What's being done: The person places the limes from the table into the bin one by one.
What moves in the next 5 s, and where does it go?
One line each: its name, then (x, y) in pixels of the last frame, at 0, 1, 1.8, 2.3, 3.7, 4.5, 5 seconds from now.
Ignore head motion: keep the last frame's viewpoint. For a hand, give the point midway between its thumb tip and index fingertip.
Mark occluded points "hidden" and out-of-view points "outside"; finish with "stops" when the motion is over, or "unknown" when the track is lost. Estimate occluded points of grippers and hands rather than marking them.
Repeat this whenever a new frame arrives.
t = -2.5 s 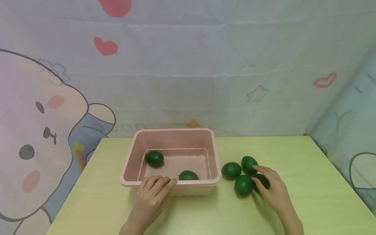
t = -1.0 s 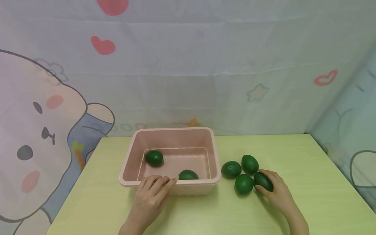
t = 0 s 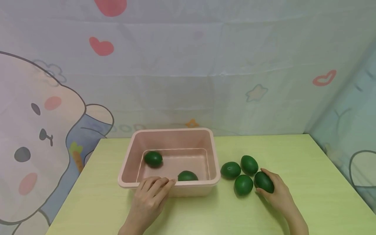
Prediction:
green lime: (264, 182) (266, 179) (258, 175) (256, 174) (243, 156) (222, 138) (210, 133)
right hand: (253, 174) (255, 171) (247, 168) (245, 167) (234, 152) (214, 136) (204, 131)

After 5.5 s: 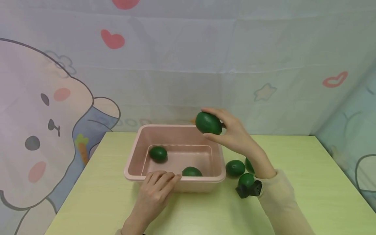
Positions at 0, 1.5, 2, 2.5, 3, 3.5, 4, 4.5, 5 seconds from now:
green lime: (209, 124) (198, 136) (199, 140) (201, 143) (200, 149) (195, 159) stops
right hand: (201, 123) (191, 133) (192, 138) (193, 141) (193, 141) (196, 140) (198, 141) (201, 144) (207, 146)

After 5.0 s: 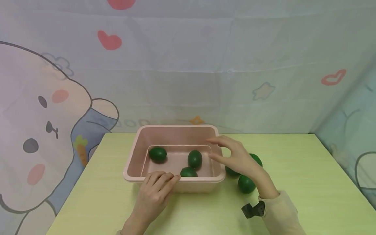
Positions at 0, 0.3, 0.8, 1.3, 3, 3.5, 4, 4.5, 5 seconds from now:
right hand: (206, 146) (209, 149) (222, 150) (233, 148) (247, 152) (248, 153) (246, 154) stops

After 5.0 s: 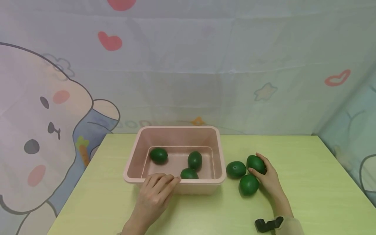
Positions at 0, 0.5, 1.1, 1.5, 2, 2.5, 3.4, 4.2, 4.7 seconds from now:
green lime: (256, 165) (257, 165) (257, 166) (258, 163) (259, 159) (257, 153) (249, 144) (235, 137) (222, 132)
right hand: (248, 158) (249, 158) (249, 158) (250, 156) (250, 152) (248, 147) (240, 140) (227, 133) (215, 129)

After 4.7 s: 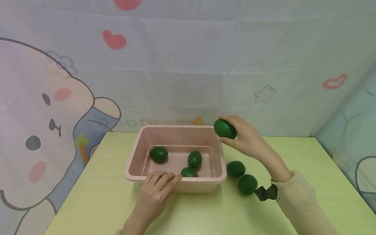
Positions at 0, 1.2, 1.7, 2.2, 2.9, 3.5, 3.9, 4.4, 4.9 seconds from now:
green lime: (225, 130) (189, 129) (183, 135) (181, 142) (179, 146) (186, 162) stops
right hand: (216, 128) (184, 131) (178, 137) (177, 144) (176, 148) (180, 146) (185, 145) stops

